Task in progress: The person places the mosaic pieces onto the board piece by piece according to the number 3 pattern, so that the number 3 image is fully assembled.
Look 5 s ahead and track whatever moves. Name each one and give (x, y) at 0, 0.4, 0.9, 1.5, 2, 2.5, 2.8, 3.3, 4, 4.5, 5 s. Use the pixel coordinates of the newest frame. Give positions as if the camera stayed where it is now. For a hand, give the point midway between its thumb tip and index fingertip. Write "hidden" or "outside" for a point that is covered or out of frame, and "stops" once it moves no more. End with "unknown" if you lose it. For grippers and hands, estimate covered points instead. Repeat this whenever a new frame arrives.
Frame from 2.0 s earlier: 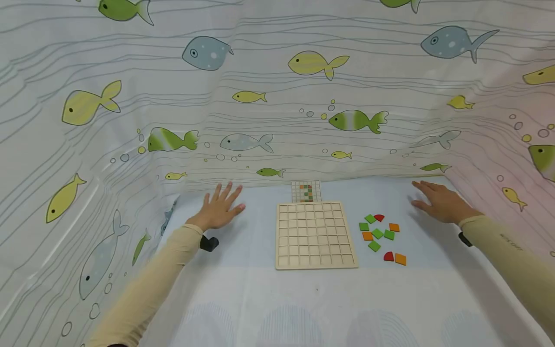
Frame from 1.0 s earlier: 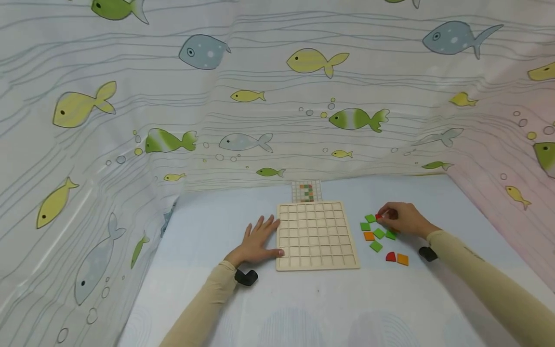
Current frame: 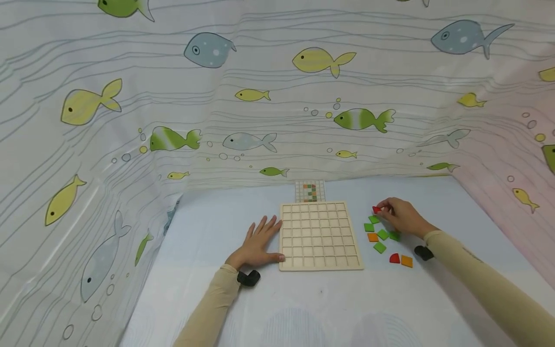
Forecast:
red quarter-circle mosaic piece: (376, 209) (357, 208) (335, 210) (326, 213) stops
right hand: (374, 212) (355, 210) (333, 212) (323, 215) (322, 217) (320, 217) (320, 217) (320, 218) (325, 212) (351, 209) (373, 220)

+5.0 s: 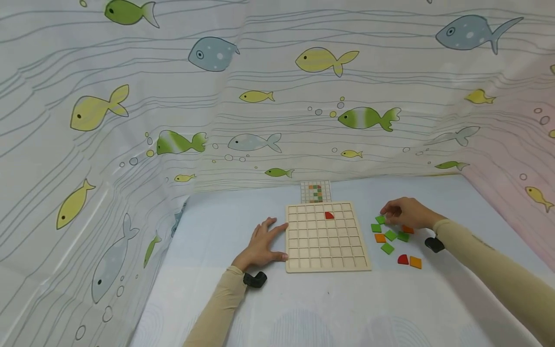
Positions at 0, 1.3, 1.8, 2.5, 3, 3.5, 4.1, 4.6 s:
green square mosaic piece: (381, 220) (381, 218) (374, 213) (348, 210) (332, 211) (324, 213) (319, 214) (319, 214)
right hand: (379, 220) (381, 220) (373, 214) (348, 212) (331, 213) (323, 215) (319, 216) (319, 216)

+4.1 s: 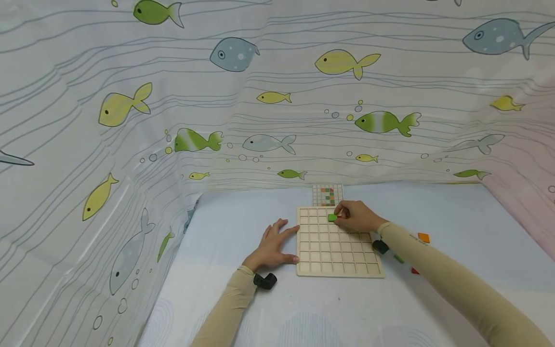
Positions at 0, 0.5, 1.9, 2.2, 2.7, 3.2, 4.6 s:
right hand: (331, 219) (331, 220) (329, 220) (329, 220) (333, 219) (361, 218) (392, 247)

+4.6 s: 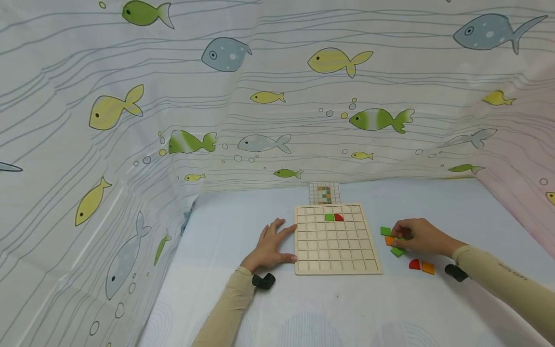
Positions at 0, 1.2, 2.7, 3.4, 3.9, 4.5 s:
orange square mosaic piece: (390, 241) (387, 237) (329, 215) (319, 217) stops
right hand: (389, 244) (386, 238) (327, 215) (317, 218) stops

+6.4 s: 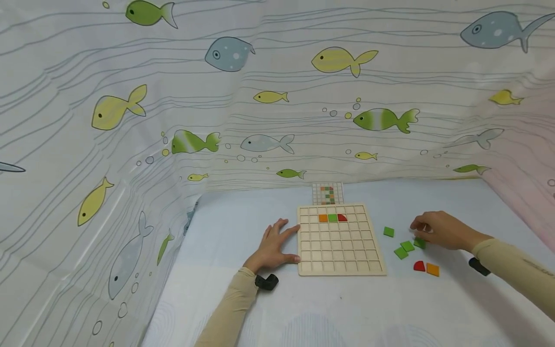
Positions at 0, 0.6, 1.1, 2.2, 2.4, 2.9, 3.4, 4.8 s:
green square mosaic piece: (420, 243) (419, 242) (419, 244) (393, 232) (383, 229) (364, 226) (350, 224) (343, 226)
right hand: (409, 235) (414, 248) (419, 249) (394, 235) (384, 232) (364, 229) (350, 227) (344, 229)

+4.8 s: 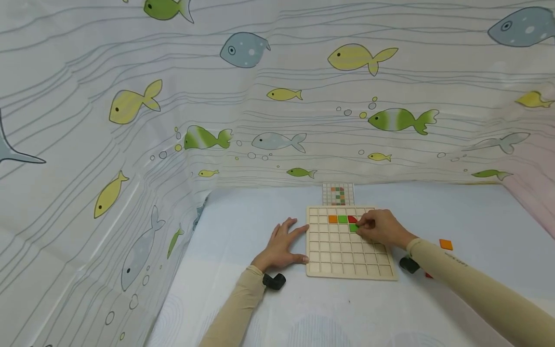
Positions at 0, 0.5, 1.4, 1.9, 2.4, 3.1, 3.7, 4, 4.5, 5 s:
right hand: (354, 231) (353, 231) (359, 228) (390, 231) (396, 240) (400, 243) (417, 249) (444, 246) (447, 251) (440, 247)

